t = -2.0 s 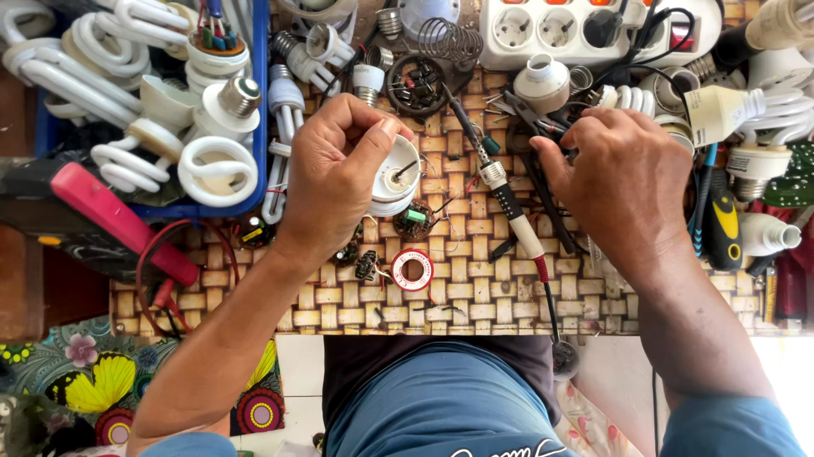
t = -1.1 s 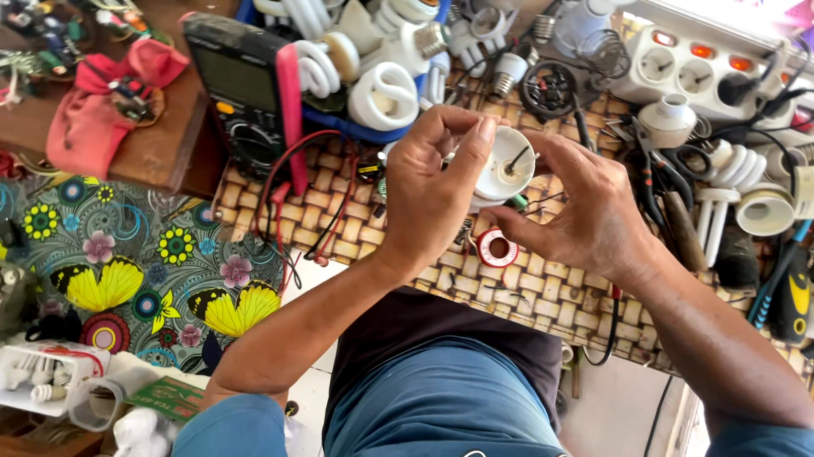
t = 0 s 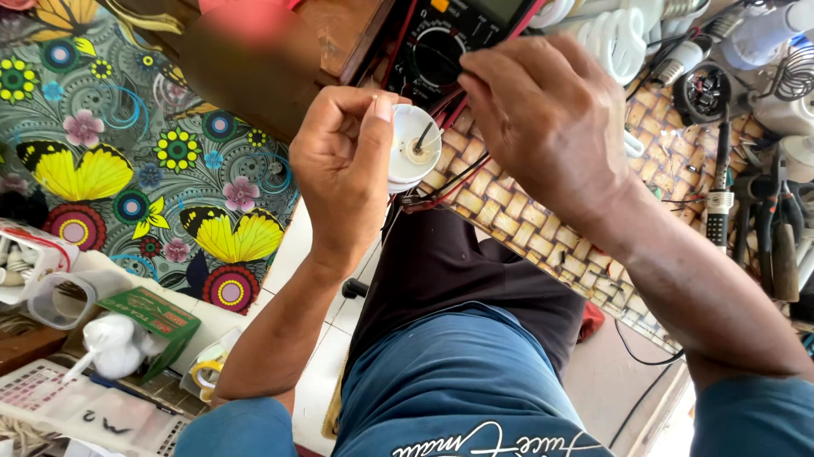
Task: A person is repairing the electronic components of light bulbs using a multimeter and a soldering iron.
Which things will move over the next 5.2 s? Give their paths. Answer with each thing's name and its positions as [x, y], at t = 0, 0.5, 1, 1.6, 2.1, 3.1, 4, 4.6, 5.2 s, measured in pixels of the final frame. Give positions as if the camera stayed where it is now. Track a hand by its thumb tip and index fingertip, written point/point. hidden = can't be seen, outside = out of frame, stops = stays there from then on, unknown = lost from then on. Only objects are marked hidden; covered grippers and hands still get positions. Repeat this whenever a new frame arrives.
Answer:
white spiral bulb with open base: [410, 150] [385, 153] [391, 148] [394, 150] [392, 153] [406, 179] [339, 208] [350, 201] [466, 195]
red multimeter probe: hidden hidden [432, 192] [432, 192] [432, 192] [437, 208] [471, 175] [503, 143] [580, 120]
black multimeter probe: hidden hidden hidden hidden hidden hidden hidden [481, 145] [553, 112]
left hand: [379, 104]/[387, 110] [362, 109]/[368, 121] [370, 102]/[376, 119] [371, 105]/[377, 120] [370, 102]/[376, 122] [393, 133]/[398, 136] [318, 171]/[323, 173] [307, 162]/[314, 157] [463, 164]/[463, 155]
right hand: [459, 77]/[466, 66] [418, 50]/[446, 66] [422, 45]/[444, 60] [435, 57]/[441, 60] [430, 54]/[430, 50] [439, 222]/[440, 182] [437, 211]/[435, 211] [516, 170]/[523, 172] [568, 157]/[562, 143]

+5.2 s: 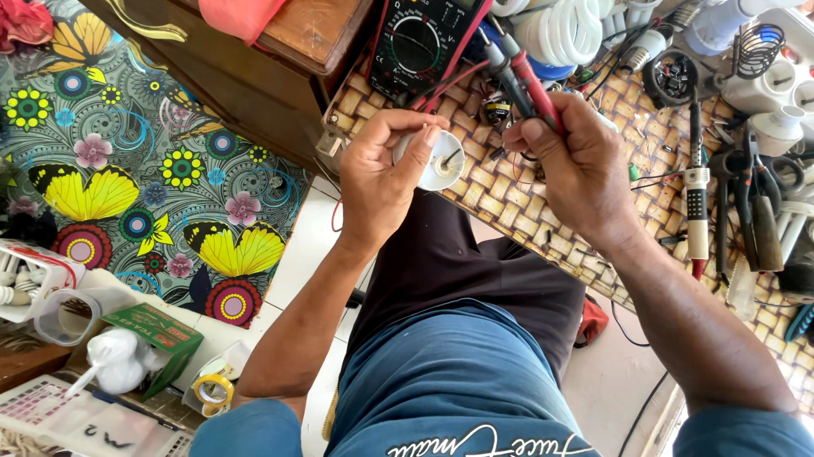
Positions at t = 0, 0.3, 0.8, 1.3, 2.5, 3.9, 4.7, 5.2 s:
white spiral bulb with open base: [436, 161] [437, 162] [445, 160] [448, 163] [457, 164] [422, 169] [441, 166] [441, 168]
red multimeter probe: [532, 84] [511, 111] [516, 122] [547, 107] [507, 126] [483, 144] [507, 147] [503, 147]
black multimeter probe: [511, 84] [487, 121] [496, 130] [506, 145] [505, 158] [459, 144] [460, 133] [459, 132]
left hand: [431, 132]/[432, 125] [439, 131]/[439, 122] [447, 129]/[442, 116] [453, 127]/[451, 120] [469, 130]/[470, 126] [420, 127]/[423, 125] [441, 125]/[441, 123] [441, 126]/[441, 125]
right hand: [528, 123]/[523, 113] [517, 141]/[509, 133] [527, 143]/[517, 131] [559, 120]/[548, 87] [534, 133]/[518, 120] [464, 154]/[446, 111] [474, 159]/[460, 135] [472, 156]/[463, 134]

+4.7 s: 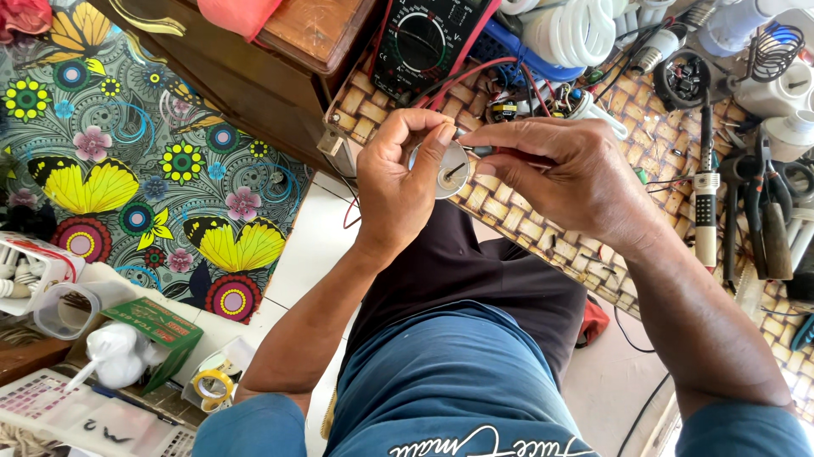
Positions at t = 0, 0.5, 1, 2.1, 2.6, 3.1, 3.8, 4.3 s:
white spiral bulb with open base: [445, 170] [445, 172] [446, 166] [450, 161] [447, 158] [453, 154] stops
red multimeter probe: [515, 154] [512, 154] [519, 155] [548, 185] [545, 183] [538, 176] [527, 167] [530, 168]
black multimeter probe: [466, 136] [464, 135] [477, 140] [514, 157] [506, 153] [498, 154] [484, 140] [487, 139]
left hand: [445, 128]/[446, 125] [446, 129]/[446, 127] [443, 125]/[446, 123] [452, 127]/[466, 135] [465, 136]/[467, 133] [468, 125]/[469, 129] stops
right hand: [480, 164]/[466, 139] [478, 161]/[468, 137] [481, 170]/[483, 140] [503, 176]/[508, 154] [503, 170]/[507, 152] [540, 164]/[513, 108] [497, 174]/[483, 149] [501, 167]/[487, 147]

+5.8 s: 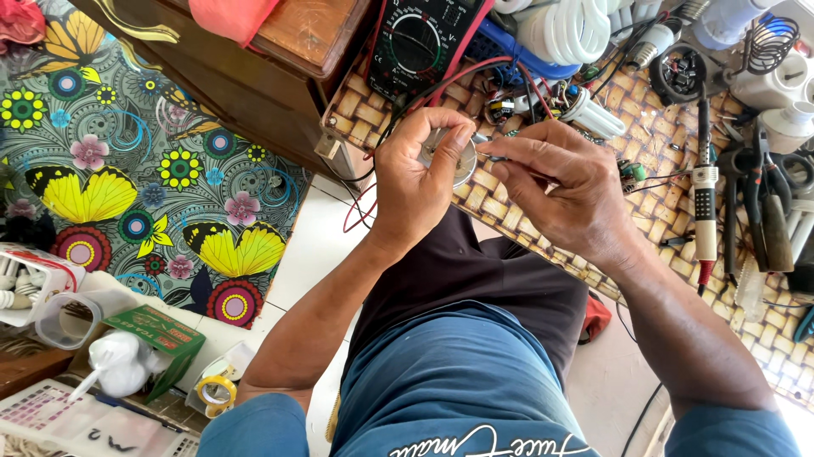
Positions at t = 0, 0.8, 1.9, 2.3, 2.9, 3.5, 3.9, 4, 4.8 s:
white spiral bulb with open base: [453, 157] [395, 185] [429, 176] [458, 173] [689, 203] outside outside outside outside
red multimeter probe: [529, 171] hidden hidden hidden [494, 199] stops
black multimeter probe: [485, 141] [445, 142] [452, 157] [463, 168] [451, 159] stops
left hand: [461, 126]/[467, 129] [392, 138]/[404, 145] [430, 121]/[437, 139] [468, 120]/[467, 135] [782, 159]/[758, 172] outside outside outside [808, 176]/[808, 172]
right hand: [497, 166]/[485, 144] [449, 156]/[460, 139] [456, 215]/[480, 161] [457, 216]/[481, 173] [686, 252]/[753, 168] outside outside outside [756, 212]/[774, 196]

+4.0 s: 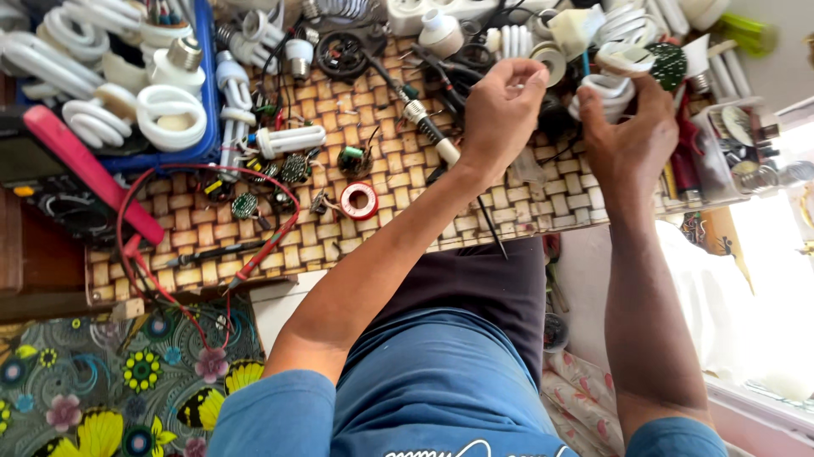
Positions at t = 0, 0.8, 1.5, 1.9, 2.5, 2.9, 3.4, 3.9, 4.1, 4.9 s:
white spiral bulb with open base: [610, 85] [579, 101] stops
round circuit board with green capacitor: [354, 160] [348, 154] [343, 147] [325, 136] [310, 136] [302, 134] [310, 142] [319, 141] [326, 136] [333, 138]
left hand: [541, 73]/[544, 77] [371, 104]/[374, 98] [288, 123]/[288, 116] [316, 137]/[306, 100] [296, 135]/[293, 103] [287, 129]/[281, 102] [293, 138]/[293, 112] [293, 135]/[306, 114] [303, 136]/[320, 118] [298, 120]/[312, 106]
right hand: [589, 92]/[623, 76] [395, 141]/[393, 122] [339, 139]/[340, 124] [337, 123]/[334, 115] [355, 106]/[359, 109] [373, 81]/[369, 81] [355, 91]/[355, 92] [366, 51]/[359, 77] [322, 128]/[327, 104] [332, 118]/[338, 104]

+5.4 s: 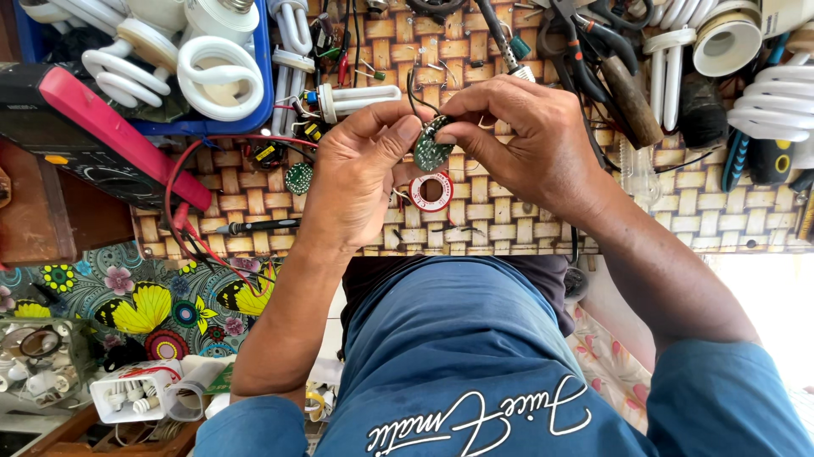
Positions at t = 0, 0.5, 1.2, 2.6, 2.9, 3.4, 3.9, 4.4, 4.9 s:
round circuit board with green capacitor: [432, 145] [409, 122] [381, 104] [370, 73] [376, 74] [395, 96] [399, 94] stops
soldering iron: [515, 66] [520, 84] [519, 97] [504, 135] [505, 136] [507, 135] [504, 134] [507, 135] [516, 149]
left hand: [410, 121]/[416, 107] [392, 109]/[394, 106] [363, 90]/[363, 86] [357, 84]/[357, 77] [362, 88]/[363, 81] [366, 85]/[368, 78] [369, 81]/[378, 76] [378, 91]/[381, 82] [377, 119]/[393, 114]
right hand: [438, 133]/[449, 112] [543, 78]/[554, 81] [528, 122]/[548, 100] [512, 153]/[529, 136] [513, 157]/[530, 137] [513, 158]/[529, 138] [505, 159]/[527, 139] [501, 168]/[533, 140] [517, 178]/[537, 147]

